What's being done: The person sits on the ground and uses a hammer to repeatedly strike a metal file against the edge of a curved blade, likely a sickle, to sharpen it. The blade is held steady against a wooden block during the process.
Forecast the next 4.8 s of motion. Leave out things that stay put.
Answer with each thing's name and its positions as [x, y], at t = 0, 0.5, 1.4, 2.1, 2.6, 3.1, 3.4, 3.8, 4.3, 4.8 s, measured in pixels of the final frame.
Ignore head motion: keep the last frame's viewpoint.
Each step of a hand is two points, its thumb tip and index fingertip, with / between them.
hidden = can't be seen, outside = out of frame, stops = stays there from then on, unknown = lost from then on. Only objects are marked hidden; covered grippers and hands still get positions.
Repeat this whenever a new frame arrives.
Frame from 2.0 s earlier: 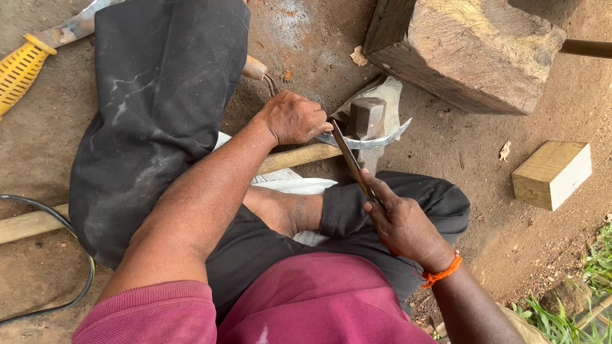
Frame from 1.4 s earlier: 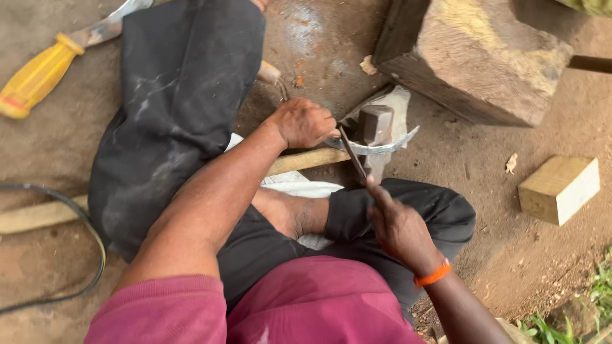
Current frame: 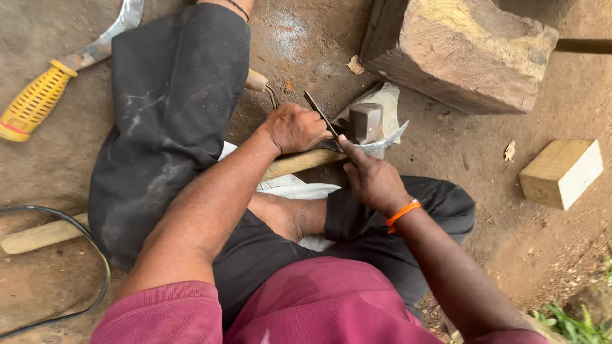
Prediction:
metal file with wooden handle: [335, 134] [363, 172] [369, 168] [370, 179] [366, 170] [365, 176] [358, 166] [361, 164] [362, 177] [340, 136]
right hand: [349, 170]/[345, 133] [371, 199]/[366, 164] [384, 205]/[382, 173] [375, 206]/[372, 173] [383, 207]/[382, 174] [380, 218]/[378, 182] [362, 192]/[361, 157] [364, 195]/[360, 163] [379, 217]/[378, 183] [353, 177]/[352, 142]

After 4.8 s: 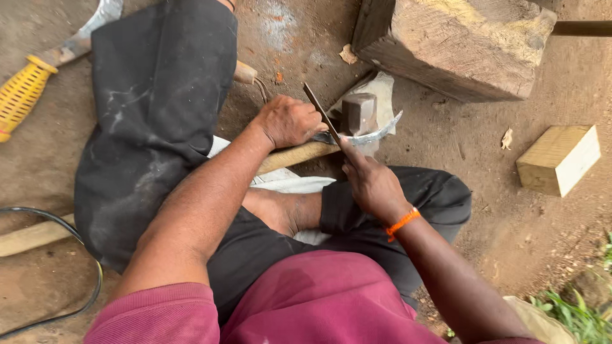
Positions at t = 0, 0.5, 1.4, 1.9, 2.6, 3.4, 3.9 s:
metal file with wooden handle: [334, 132] [340, 120] [329, 131] [336, 131] [404, 152] [397, 135] [376, 157]
sickle with yellow handle: [69, 51] [69, 51] [69, 51] [69, 51] [56, 55] [38, 77] [38, 77]
left hand: [327, 130]/[309, 126] [331, 128]/[314, 123] [325, 131]/[313, 128] [326, 126]/[308, 121] [12, 117]/outside [332, 119]/[312, 117] [335, 123]/[308, 118]
right hand: [348, 173]/[346, 138] [353, 155]/[354, 130] [341, 167]/[336, 134] [348, 162]/[350, 129] [386, 181]/[391, 164] [386, 169]/[389, 154] [397, 202]/[395, 165]

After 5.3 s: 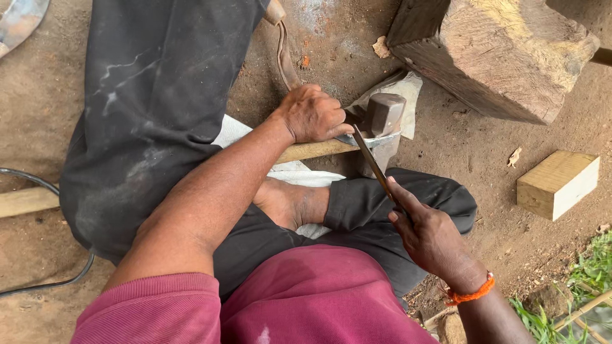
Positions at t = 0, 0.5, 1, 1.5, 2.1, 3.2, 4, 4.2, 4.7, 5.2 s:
metal file with wooden handle: [378, 173] [378, 179] [380, 159] [348, 125] [379, 143] [353, 138] [351, 132] [365, 166] [379, 155] [370, 178]
right hand: [392, 216]/[392, 180] [382, 205]/[380, 169] [394, 208]/[400, 173] [351, 159]/[352, 124] [385, 186]/[386, 153] [358, 176]/[358, 139] [363, 178]/[365, 142] [369, 199]/[371, 162] [385, 194]/[387, 159] [377, 212]/[379, 176]

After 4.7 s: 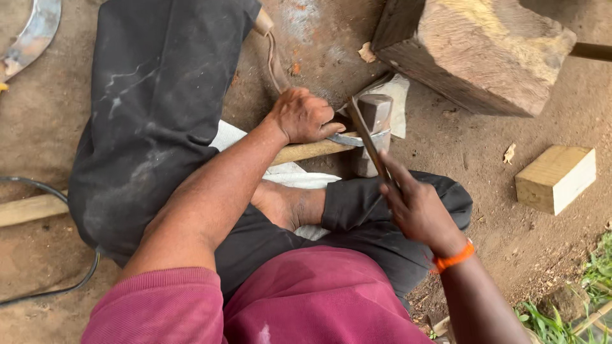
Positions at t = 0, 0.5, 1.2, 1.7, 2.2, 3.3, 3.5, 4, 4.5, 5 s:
metal file with wooden handle: [373, 153] [366, 175] [341, 123] [367, 175] [364, 167] [342, 135] [362, 165] [370, 158] [364, 172] [356, 161]
right hand: [382, 191]/[381, 157] [375, 208]/[374, 173] [350, 157]/[349, 121] [382, 217]/[381, 182] [369, 200]/[367, 164] [352, 176]/[352, 141] [366, 198]/[367, 162] [378, 190]/[379, 155] [377, 218]/[376, 180] [362, 196]/[363, 159]

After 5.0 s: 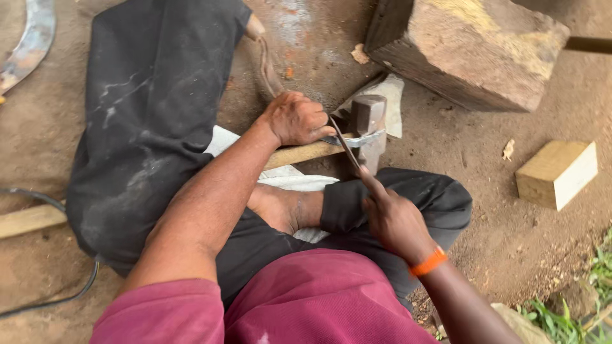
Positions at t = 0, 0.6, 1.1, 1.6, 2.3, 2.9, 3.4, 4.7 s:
metal file with wooden handle: [356, 163] [400, 142] [405, 144] [399, 149] [391, 151] [388, 150] [412, 140] [357, 164]
sickle with wooden handle: [309, 132] [297, 113] [303, 87] outside outside outside [294, 125] [306, 131]
left hand: [334, 132]/[313, 124] [307, 104]/[306, 84] [317, 80]/[318, 75] [554, 148]/[540, 131] outside outside [307, 117]/[283, 114] [330, 131]/[308, 125]
right hand: [363, 198]/[362, 161] [388, 176]/[392, 157] [394, 167]/[390, 154] [389, 171]/[384, 156] [381, 172]/[378, 157] [380, 166]/[377, 152] [401, 164]/[399, 148] [373, 211]/[373, 172]

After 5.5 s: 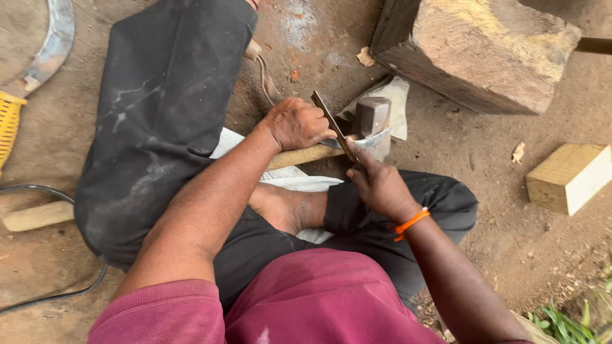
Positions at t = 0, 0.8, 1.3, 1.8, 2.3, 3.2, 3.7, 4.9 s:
metal file with wooden handle: [342, 140] [361, 172] [360, 166] [363, 173] [338, 136] [365, 174] [357, 163] [340, 130]
right hand: [351, 173]/[352, 136] [374, 214]/[376, 179] [359, 195]/[356, 158] [378, 206]/[379, 173] [348, 174]/[348, 136] [382, 220]/[382, 184] [365, 198]/[364, 162] [347, 169]/[348, 132]

